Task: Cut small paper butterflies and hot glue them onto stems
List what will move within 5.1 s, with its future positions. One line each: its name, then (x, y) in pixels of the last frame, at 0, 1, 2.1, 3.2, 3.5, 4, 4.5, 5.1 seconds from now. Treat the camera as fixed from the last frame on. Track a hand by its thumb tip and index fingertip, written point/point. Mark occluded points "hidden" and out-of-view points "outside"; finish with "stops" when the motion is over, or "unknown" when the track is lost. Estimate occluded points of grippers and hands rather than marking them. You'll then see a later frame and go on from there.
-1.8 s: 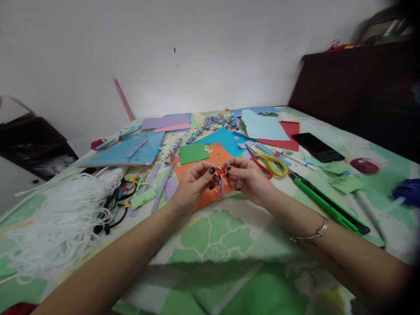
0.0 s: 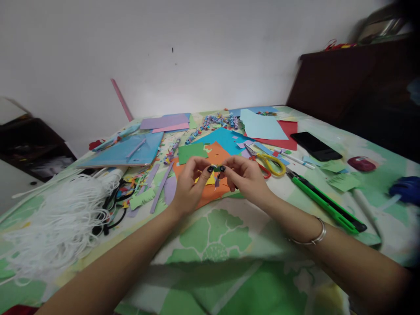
small multicolored paper craft on a thin stem: (217, 173) (215, 175) (219, 175) (216, 177) (216, 177) (216, 176) (214, 175) (208, 169)
left hand: (214, 169)/(212, 167) (222, 176)/(214, 175) (218, 175)/(217, 173) (218, 173)/(214, 173) (218, 175)/(213, 175) (210, 164)/(208, 170) (210, 166)/(206, 175) (198, 154)/(199, 166)
right hand: (221, 168)/(222, 171) (220, 175)/(218, 176) (225, 166)/(224, 167) (219, 180)/(217, 170) (214, 178)/(217, 171) (223, 180)/(219, 174) (220, 181)/(216, 174) (219, 182)/(216, 184)

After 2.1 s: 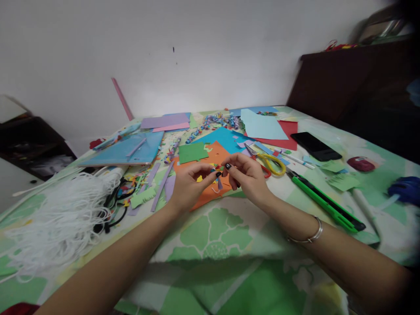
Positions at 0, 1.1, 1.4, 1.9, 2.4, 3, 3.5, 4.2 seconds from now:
small multicolored paper craft on a thin stem: (220, 174) (217, 176) (216, 176) (217, 176) (214, 174) (208, 168) (197, 161) (201, 165)
left hand: (219, 174)/(218, 172) (219, 173)/(215, 172) (219, 174)/(213, 174) (211, 163)/(209, 169) (211, 166)/(207, 174) (198, 153)/(200, 165) (190, 149)/(190, 160) (200, 159)/(199, 164)
right hand: (225, 165)/(224, 166) (220, 179)/(218, 169) (215, 177)/(217, 171) (223, 180)/(220, 173) (221, 180)/(216, 174) (219, 182)/(216, 184) (232, 166)/(234, 168) (265, 134)/(264, 147)

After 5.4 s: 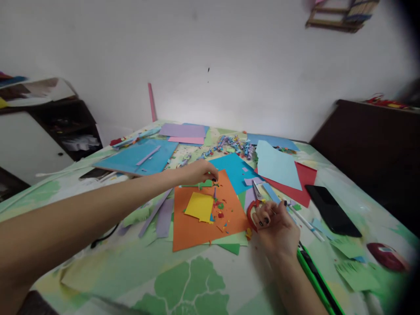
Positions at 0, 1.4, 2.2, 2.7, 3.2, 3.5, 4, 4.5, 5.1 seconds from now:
small multicolored paper craft on a thin stem: (213, 185) (216, 176) stops
small lilac paper piece: (256, 180) (256, 180) (230, 203) (233, 196) (246, 190) (243, 190) (236, 189) (222, 195) (207, 174)
left hand: (213, 177)/(218, 184) (246, 173)/(248, 175) (217, 212)/(228, 211) (218, 210)/(226, 208) (211, 173)/(213, 172) (214, 172)/(212, 173) (214, 185)/(213, 185) (222, 214)/(219, 213) (206, 192)/(202, 192)
right hand: (279, 199)/(270, 212) (303, 198)/(291, 212) (229, 216)/(225, 206) (228, 211)/(225, 211) (241, 204)/(239, 205) (241, 205)/(239, 207) (237, 204)/(241, 205) (224, 211)/(228, 211) (287, 196)/(286, 199)

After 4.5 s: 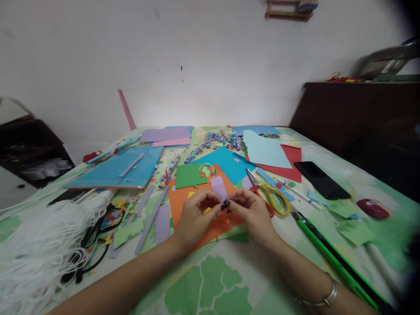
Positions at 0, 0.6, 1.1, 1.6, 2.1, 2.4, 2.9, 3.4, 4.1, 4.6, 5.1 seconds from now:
small multicolored paper craft on a thin stem: (207, 170) (207, 170) (207, 170) (207, 170) (207, 170) (207, 170) (205, 168) (208, 168) (199, 173) stops
small lilac paper piece: (219, 189) (200, 171) (187, 164) (188, 164) (200, 174) (202, 180) (202, 180) (203, 180) (199, 175) (212, 188) (211, 193)
left hand: (223, 205)/(220, 205) (203, 187)/(199, 188) (192, 180)/(188, 179) (193, 179)/(188, 178) (200, 187)/(197, 186) (202, 191)/(199, 191) (199, 190)/(199, 190) (199, 190)/(199, 190) (198, 186)/(196, 185) (211, 198)/(206, 197) (214, 203)/(208, 203)
right hand: (225, 201)/(229, 201) (284, 172)/(283, 175) (260, 216)/(253, 216) (257, 203)/(256, 204) (256, 179)/(259, 180) (240, 179)/(239, 180) (217, 169)/(219, 169) (214, 165)/(216, 167) (223, 166)/(221, 166) (213, 197)/(217, 197) (215, 201)/(220, 198)

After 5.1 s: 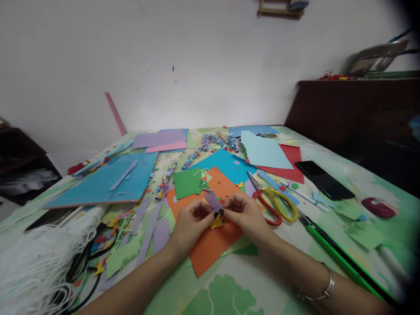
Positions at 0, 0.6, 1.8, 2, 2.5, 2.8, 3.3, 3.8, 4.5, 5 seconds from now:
small lilac paper piece: (213, 201) (228, 191) (215, 195) (216, 196) (216, 195) (215, 196) (217, 201) stops
left hand: (219, 215)/(212, 215) (203, 200)/(204, 198) (221, 211)/(219, 217) (220, 210)/(219, 216) (220, 211)/(219, 216) (220, 213)/(218, 216) (216, 219)/(215, 221) (214, 221)/(212, 225) (213, 220)/(215, 221) (213, 220)/(215, 219)
right hand: (220, 212)/(224, 209) (228, 202)/(232, 199) (221, 209)/(222, 211) (220, 209)/(222, 212) (219, 212)/(222, 213) (219, 212)/(222, 214) (222, 219)/(221, 222) (225, 219)/(227, 223) (227, 217)/(227, 221) (227, 214)/(227, 218)

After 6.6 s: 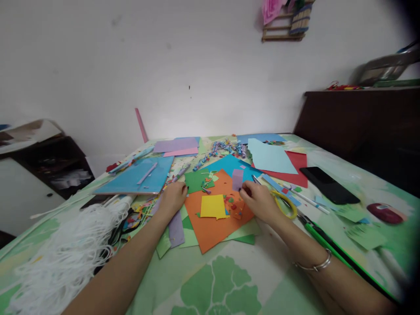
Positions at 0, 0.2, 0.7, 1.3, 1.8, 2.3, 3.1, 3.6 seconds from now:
small lilac paper piece: (238, 179) (231, 182) (219, 213) (216, 206) (214, 205) (215, 202) (214, 201) (210, 197)
green utility knife: (333, 251) (333, 251) (333, 251) (333, 251) (333, 251) (344, 265) (286, 269) (253, 251)
left hand: (187, 186)/(188, 190) (200, 188)/(201, 190) (225, 213)/(227, 209) (226, 204)/(220, 206) (220, 197)/(218, 202) (221, 203)/(219, 204) (219, 201)/(217, 202) (215, 196)/(214, 200)
right hand: (243, 190)/(246, 197) (236, 193)/(239, 200) (231, 220)/(231, 224) (241, 194)/(241, 198) (291, 207)/(297, 205) (325, 245)/(335, 253) (280, 253)/(270, 241) (255, 259)/(252, 240)

